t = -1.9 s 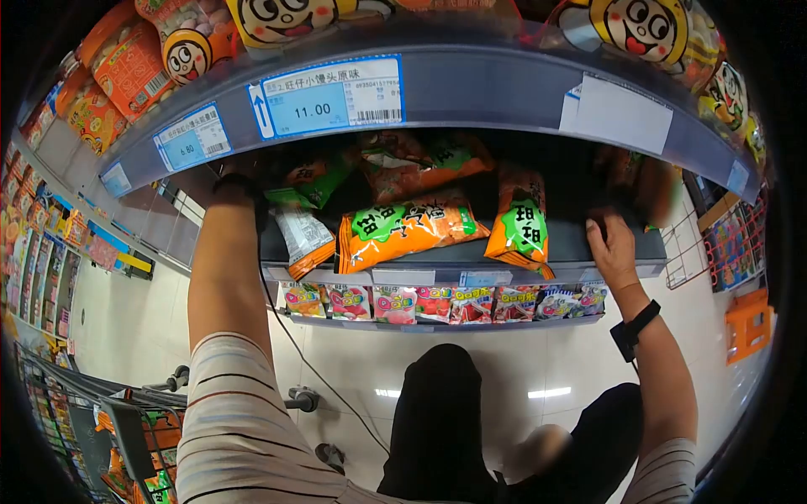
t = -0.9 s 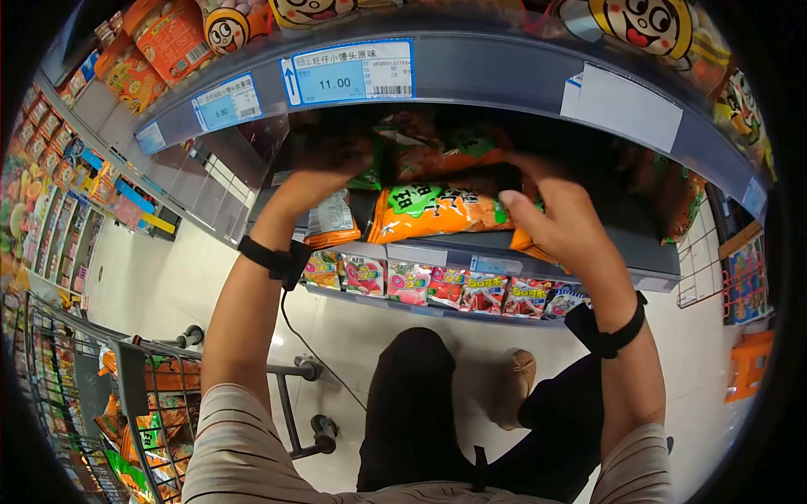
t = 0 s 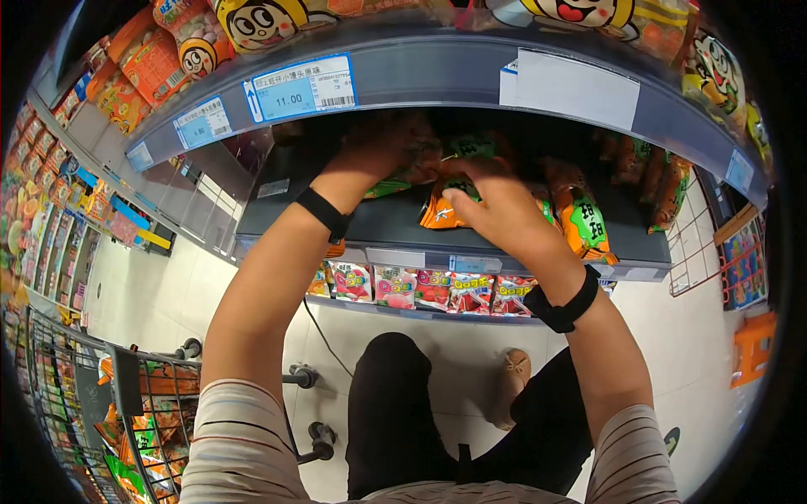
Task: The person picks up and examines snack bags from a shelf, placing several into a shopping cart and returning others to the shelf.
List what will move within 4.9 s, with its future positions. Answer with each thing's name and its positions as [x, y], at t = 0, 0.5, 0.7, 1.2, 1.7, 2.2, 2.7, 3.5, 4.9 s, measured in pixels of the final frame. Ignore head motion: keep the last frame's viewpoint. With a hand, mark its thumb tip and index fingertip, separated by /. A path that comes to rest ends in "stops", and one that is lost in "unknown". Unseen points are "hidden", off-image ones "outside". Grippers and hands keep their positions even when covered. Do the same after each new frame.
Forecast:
green snack bag: [422, 149] [415, 141] [425, 167] [327, 193] [259, 171] [275, 134] [276, 122] [270, 121] [269, 132]
green snack bag: [393, 179] [367, 172] [367, 172] [367, 172] [367, 172] [367, 172] [367, 172] [367, 172] [364, 189]
left hand: [417, 144]/[423, 117] [374, 162]/[391, 125] [400, 207]/[413, 181] [344, 217]/[336, 189] [247, 155]/[252, 144] [268, 126]/[258, 109] [266, 141]/[264, 131] [269, 144]/[272, 129] [381, 233]/[386, 222]
right hand: [452, 196]/[452, 165] [454, 143]/[441, 144] [439, 154]/[429, 146] [359, 221]/[368, 185] [367, 211]/[369, 189] [407, 214]/[404, 190] [419, 223]/[415, 199] [415, 221]/[410, 202] [398, 189]/[394, 192]

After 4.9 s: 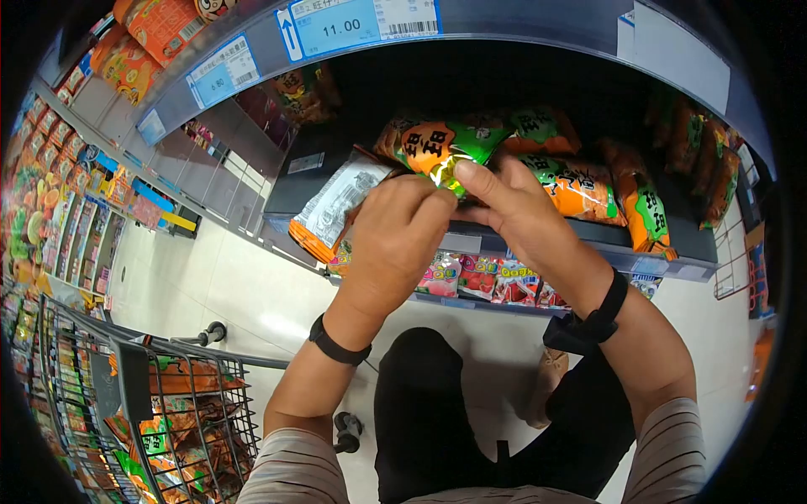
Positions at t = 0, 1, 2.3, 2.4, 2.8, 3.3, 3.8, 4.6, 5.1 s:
green snack bag: [422, 157] [441, 187] [277, 120] [277, 116] [283, 114] [281, 102] [295, 107] stops
orange snack bag with green logo: [530, 131] [530, 131] [530, 131] [530, 131] [530, 131] [530, 131] [535, 129] [495, 93] [486, 135]
left hand: [439, 211]/[449, 198] [328, 191]/[342, 173] [272, 113]/[266, 106] [273, 107]/[263, 107] [287, 118]/[260, 113] [351, 126]/[344, 111] [494, 157]/[484, 105] [478, 98]/[461, 73] [452, 181]/[422, 147]
right hand: [469, 157]/[457, 163] [523, 133]/[498, 139] [447, 157]/[435, 159] [453, 157]/[438, 159] [454, 164]/[442, 163] [453, 181]/[439, 182] [457, 221]/[451, 221] [502, 120]/[479, 124] [485, 137]/[459, 136]

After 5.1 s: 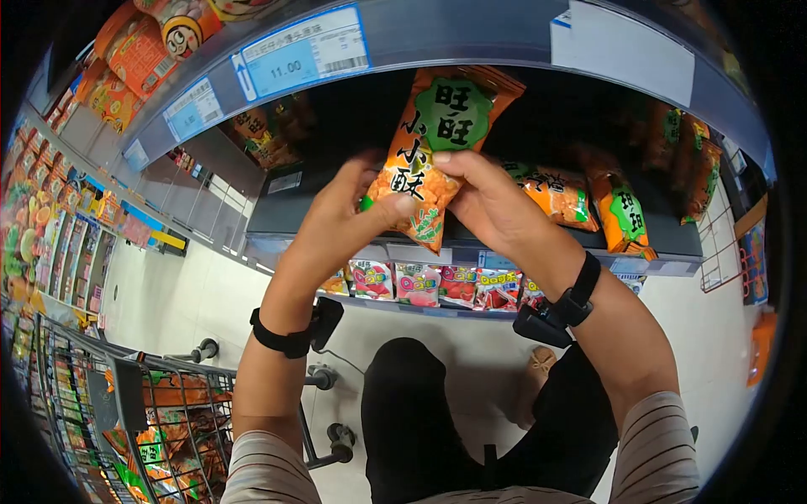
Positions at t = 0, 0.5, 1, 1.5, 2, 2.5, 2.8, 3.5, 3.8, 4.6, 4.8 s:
orange snack bag with green logo: [438, 154] [253, 160] [249, 152] stops
orange snack bag with green logo: [545, 195] [545, 195] [545, 195] [545, 195] [528, 196] [493, 183] [438, 187] [233, 193] [232, 183] stops
left hand: [411, 199]/[386, 165] [254, 173]/[252, 165] [262, 183]/[241, 177] [270, 186]/[245, 177] [503, 213]/[497, 163] [435, 194]/[456, 137] [390, 172]/[378, 116] [251, 211]/[241, 195] [246, 200]/[227, 194] [250, 204]/[210, 200] [250, 198]/[213, 187]
right hand: [442, 154]/[419, 153] [420, 159]/[398, 173] [404, 180]/[392, 183] [431, 211]/[419, 197] [516, 121]/[504, 115] [490, 141]/[504, 128] [441, 186]/[439, 192] [397, 179]/[392, 175] [404, 191]/[400, 184] [412, 206]/[409, 198] [422, 209]/[417, 201]

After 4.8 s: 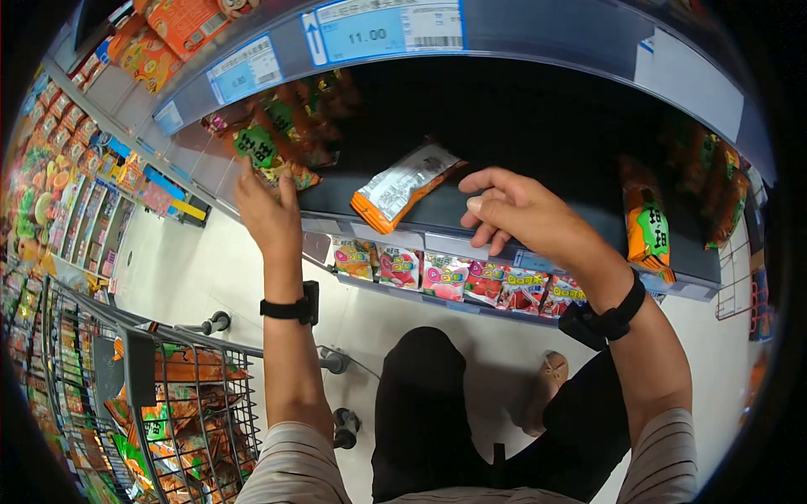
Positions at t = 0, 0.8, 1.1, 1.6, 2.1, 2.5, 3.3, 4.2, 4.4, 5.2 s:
orange snack bag with green logo: [646, 219] [643, 222] [636, 213] [532, 194] [401, 149] [391, 124] [375, 82] [383, 82] stops
small orange snack bag with silver back: [405, 185] [405, 185] [405, 185] [405, 185] [405, 185] [405, 185] [405, 185] [405, 185] [405, 185] [485, 166]
left hand: [286, 172]/[248, 157] [484, 209]/[465, 166] [524, 243]/[523, 197] [516, 222]/[501, 144] [361, 137]/[398, 128] [384, 128]/[397, 128] [381, 67]/[363, 48] [442, 164]/[421, 141] [465, 204]/[427, 156] [468, 218]/[443, 165]
right hand: [472, 201]/[464, 193] [634, 166]/[643, 138] [620, 177]/[623, 149] [559, 127]/[524, 128] [465, 171]/[473, 154] [468, 179]/[463, 169] [530, 211]/[520, 192] [543, 204]/[534, 196] [537, 212]/[533, 204] [540, 214]/[535, 206]

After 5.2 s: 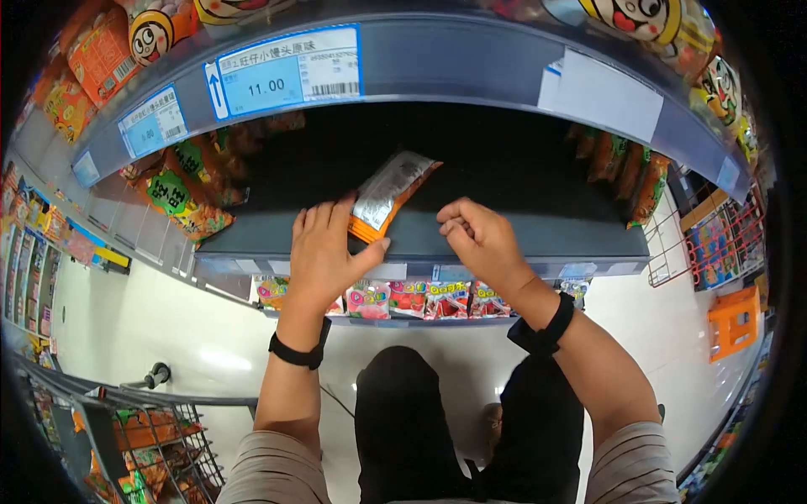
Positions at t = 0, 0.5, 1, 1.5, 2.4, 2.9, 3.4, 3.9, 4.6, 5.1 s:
small orange snack bag with silver back: [391, 194] [381, 176] [391, 188] [406, 180] [552, 240] [559, 215] [625, 197] [631, 189] [632, 187] [639, 184]
left hand: [381, 243]/[351, 194] [341, 209]/[335, 198] [389, 234]/[354, 199] [365, 197]/[351, 208] [519, 233]/[514, 230] [570, 219]/[544, 209] [599, 216]/[572, 185] [621, 229]/[615, 193] [617, 226]/[621, 190] [618, 219]/[621, 181]
right hand: [452, 229]/[445, 222] [451, 223]/[443, 216] [456, 224]/[449, 217] [489, 223]/[478, 211] [596, 219]/[580, 215] [590, 251]/[577, 243] [634, 217]/[624, 202] [629, 203]/[627, 188] [629, 216]/[629, 193] [632, 219]/[634, 196]

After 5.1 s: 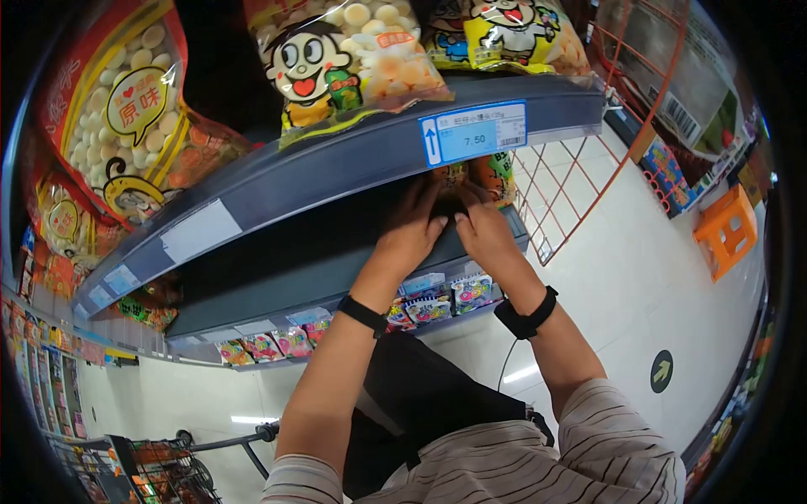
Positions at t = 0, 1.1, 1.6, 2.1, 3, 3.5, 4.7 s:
orange snack bag with green logo: hidden hidden hidden hidden [131, 463] [203, 386] [180, 280]
left hand: [443, 221]/[435, 181] [114, 421]/[105, 395] [100, 468]/[93, 463] [113, 456]/[120, 459] [84, 465]/[89, 458] [132, 394]/[152, 370] [195, 401]/[201, 388]
right hand: [461, 214]/[458, 187] [250, 351]/[243, 337] [219, 413]/[214, 402] [224, 420]/[220, 409] [196, 413]/[179, 377] [214, 399]/[208, 377] [185, 297]/[188, 280]

